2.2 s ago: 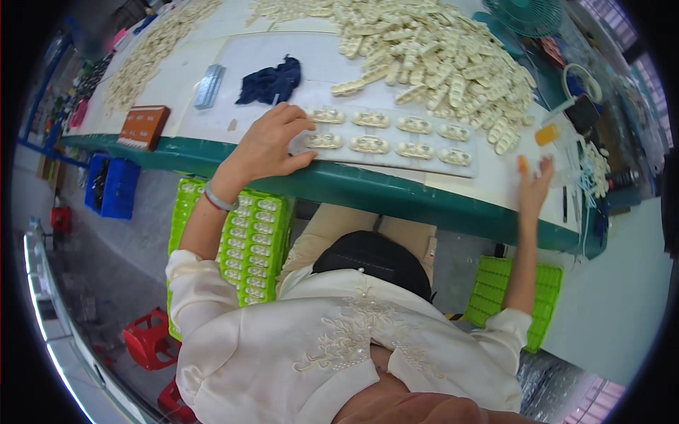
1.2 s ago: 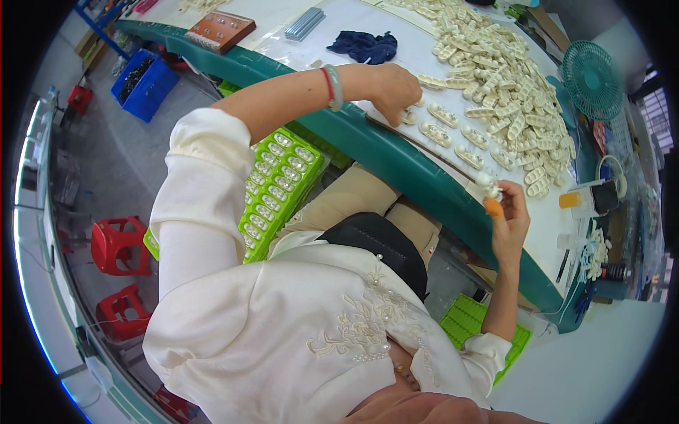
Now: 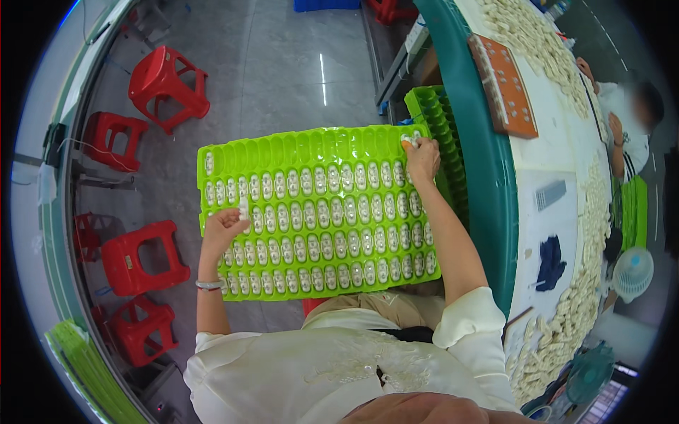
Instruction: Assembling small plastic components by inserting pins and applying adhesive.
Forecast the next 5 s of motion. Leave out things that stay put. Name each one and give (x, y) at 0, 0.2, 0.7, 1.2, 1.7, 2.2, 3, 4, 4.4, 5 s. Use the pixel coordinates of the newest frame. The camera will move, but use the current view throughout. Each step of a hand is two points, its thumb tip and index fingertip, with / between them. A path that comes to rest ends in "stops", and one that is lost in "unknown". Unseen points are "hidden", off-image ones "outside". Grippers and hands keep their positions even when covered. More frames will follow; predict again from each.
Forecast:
cream plastic pod part: (243, 209) (222, 175) (225, 151) hidden hidden hidden (218, 159) stops
cream plastic pod part: (530, 330) (530, 330) (530, 330) (530, 330) (525, 323) (456, 241) (231, 159) hidden hidden hidden
cream plastic pod part: (505, 378) (505, 378) (505, 378) (505, 378) (500, 374) (464, 294) (398, 140) stops
cream plastic pod part: (525, 352) (525, 352) (525, 352) (525, 352) (525, 352) (525, 352) (525, 352) (525, 352) (521, 346) (562, 339)
cream plastic pod part: hidden hidden hidden hidden hidden hidden hidden (508, 382) (528, 403) (520, 386)
left hand: (246, 223)/(241, 217) (227, 187)/(218, 188) (230, 158)/(214, 160) (527, 305)/(543, 296) (521, 316)/(529, 310) (436, 250)/(438, 233) (234, 167)/(224, 165) (526, 337)/(540, 332) (517, 338)/(524, 332) (550, 342)/(558, 326)
right hand: (407, 147)/(418, 142) (419, 152)/(430, 149) (413, 262)/(410, 256) (503, 389)/(519, 384) (492, 388)/(505, 377) (458, 307)/(472, 298) (409, 161)/(422, 158) (497, 396)/(515, 387) (520, 404)/(532, 401) (512, 392)/(522, 383)

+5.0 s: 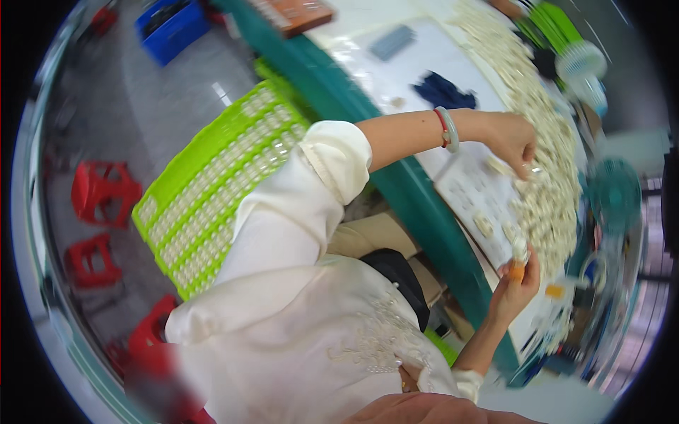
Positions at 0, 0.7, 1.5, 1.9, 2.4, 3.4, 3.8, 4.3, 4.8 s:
cream plastic pod part: (532, 170) (167, 242) (163, 186) hidden hidden (147, 191) (147, 191) hidden hidden
cream plastic pod part: (520, 250) (252, 111) (245, 110) stops
cream plastic pod part: (484, 227) (484, 227) (484, 227) (484, 227) (483, 229) (172, 231) (167, 185) hidden hidden
cream plastic pod part: (510, 232) (510, 232) (510, 232) (510, 232) (534, 232) (237, 118) stops
left hand: (519, 181)/(520, 160) (176, 248)/(176, 246) (173, 191)/(168, 199) (312, 130)/(311, 111) (472, 226)/(480, 213) (178, 240)/(172, 238) (173, 191)/(164, 192) (190, 142)/(188, 135) (495, 172)/(500, 155)
right hand: (514, 262)/(522, 245) (250, 116)/(261, 108) (367, 197)/(365, 193) (483, 262)/(494, 253) (530, 247)/(539, 232) (240, 126)/(253, 114) (268, 150)/(273, 138) (382, 234)/(377, 218) (516, 237)/(529, 228)

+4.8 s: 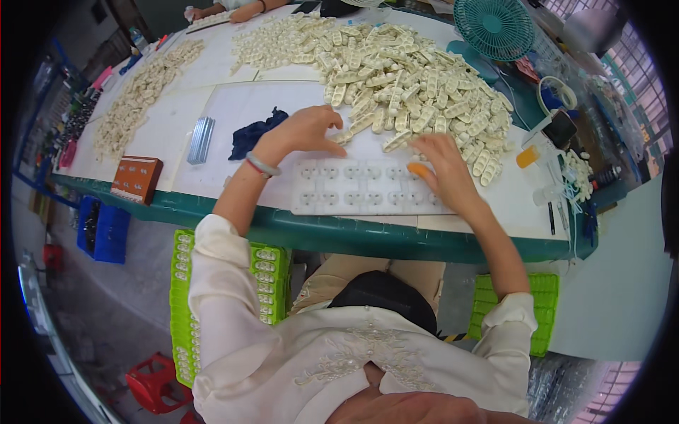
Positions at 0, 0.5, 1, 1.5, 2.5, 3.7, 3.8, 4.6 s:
cream plastic pod part: (342, 137) (329, 158) (322, 161) (320, 172) stops
cream plastic pod part: (398, 140) (352, 164) (360, 170) stops
cream plastic pod part: hidden (361, 121) (360, 125) (359, 138) (363, 199) stops
cream plastic pod part: hidden hidden hidden hidden (378, 113) (437, 175) (437, 175) hidden
left hand: (341, 146)/(334, 129) (326, 165)/(328, 159) (319, 163)/(323, 161) (348, 147)/(343, 135) (331, 126)/(326, 100) (405, 183)/(413, 166) (404, 184)/(411, 167) (407, 186)/(423, 166)
right hand: (412, 170)/(414, 151) (367, 187)/(365, 170) (375, 130)/(364, 111) (360, 153)/(353, 126) (378, 129)/(374, 106) (442, 196)/(443, 184) (443, 196)/(443, 184) (444, 171)/(450, 147)

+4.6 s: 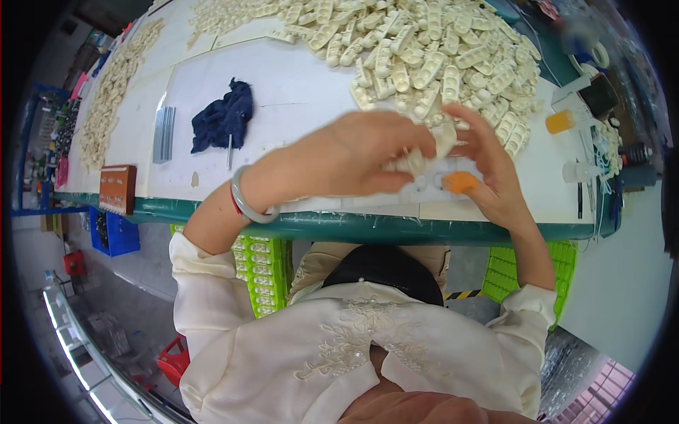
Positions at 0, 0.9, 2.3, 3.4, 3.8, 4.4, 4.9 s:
clear glue squeeze bottle: (577, 172) (577, 172) hidden (550, 152) (541, 165) (538, 176) (550, 188)
cream plastic pod part: (408, 162) (410, 182) (404, 181) stops
cream plastic pod part: (443, 136) (463, 184) (455, 178) stops
left hand: (402, 174)/(425, 145) (405, 197)/(419, 170) (247, 157)/(226, 147) (158, 401)/(146, 397) unknown
right hand: (456, 151)/(465, 117) (457, 198)/(461, 181) (576, 159)/(611, 183) (571, 157)/(540, 116) (558, 173)/(535, 138) (554, 189)/(533, 151) (565, 202)/(545, 170)

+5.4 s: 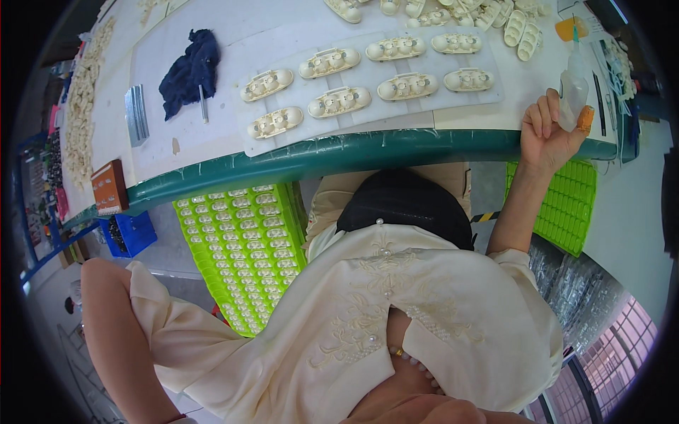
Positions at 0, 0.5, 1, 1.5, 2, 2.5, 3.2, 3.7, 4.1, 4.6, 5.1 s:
clear glue squeeze bottle: (574, 96) (574, 93) (571, 91) (571, 88) (571, 90) (570, 85) (574, 96) (567, 86) (505, 48) (347, 69) (355, 69)
right hand: (588, 113)/(565, 81) (588, 110)/(566, 81) (586, 107)/(565, 77) (586, 105)/(565, 74) (585, 104)/(565, 74) (586, 103)/(560, 76) (590, 111)/(571, 100) (590, 99)/(556, 69) (532, 54)/(505, 26) (322, 72)/(339, 39) (330, 65)/(349, 34)

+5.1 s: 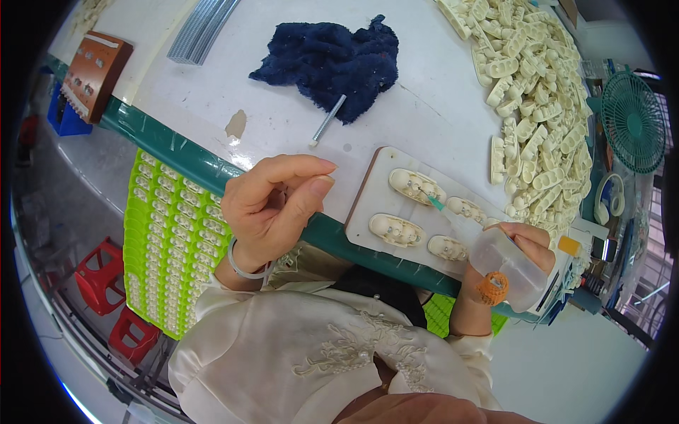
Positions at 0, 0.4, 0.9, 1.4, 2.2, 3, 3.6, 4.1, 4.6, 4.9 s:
clear glue squeeze bottle: (507, 268) (506, 267) (514, 276) (502, 279) (510, 293) (512, 296) (520, 297) (521, 300) (529, 307) (530, 310)
left hand: (321, 181)/(319, 162) (328, 183)/(326, 165) (328, 183)/(326, 165) (320, 177)/(320, 163) (302, 168)/(305, 155) (297, 160)/(300, 147) (233, 142)/(205, 123) (216, 145)/(213, 130) (192, 153)/(222, 129) (202, 155)/(226, 142)
right hand: (494, 245)/(518, 237) (491, 242)/(518, 234) (499, 249)/(522, 244) (493, 256)/(513, 254) (500, 259)/(518, 275) (502, 267)/(516, 275) (519, 272)/(527, 278) (521, 279)/(529, 283) (532, 291)/(536, 289) (532, 299)/(535, 292)

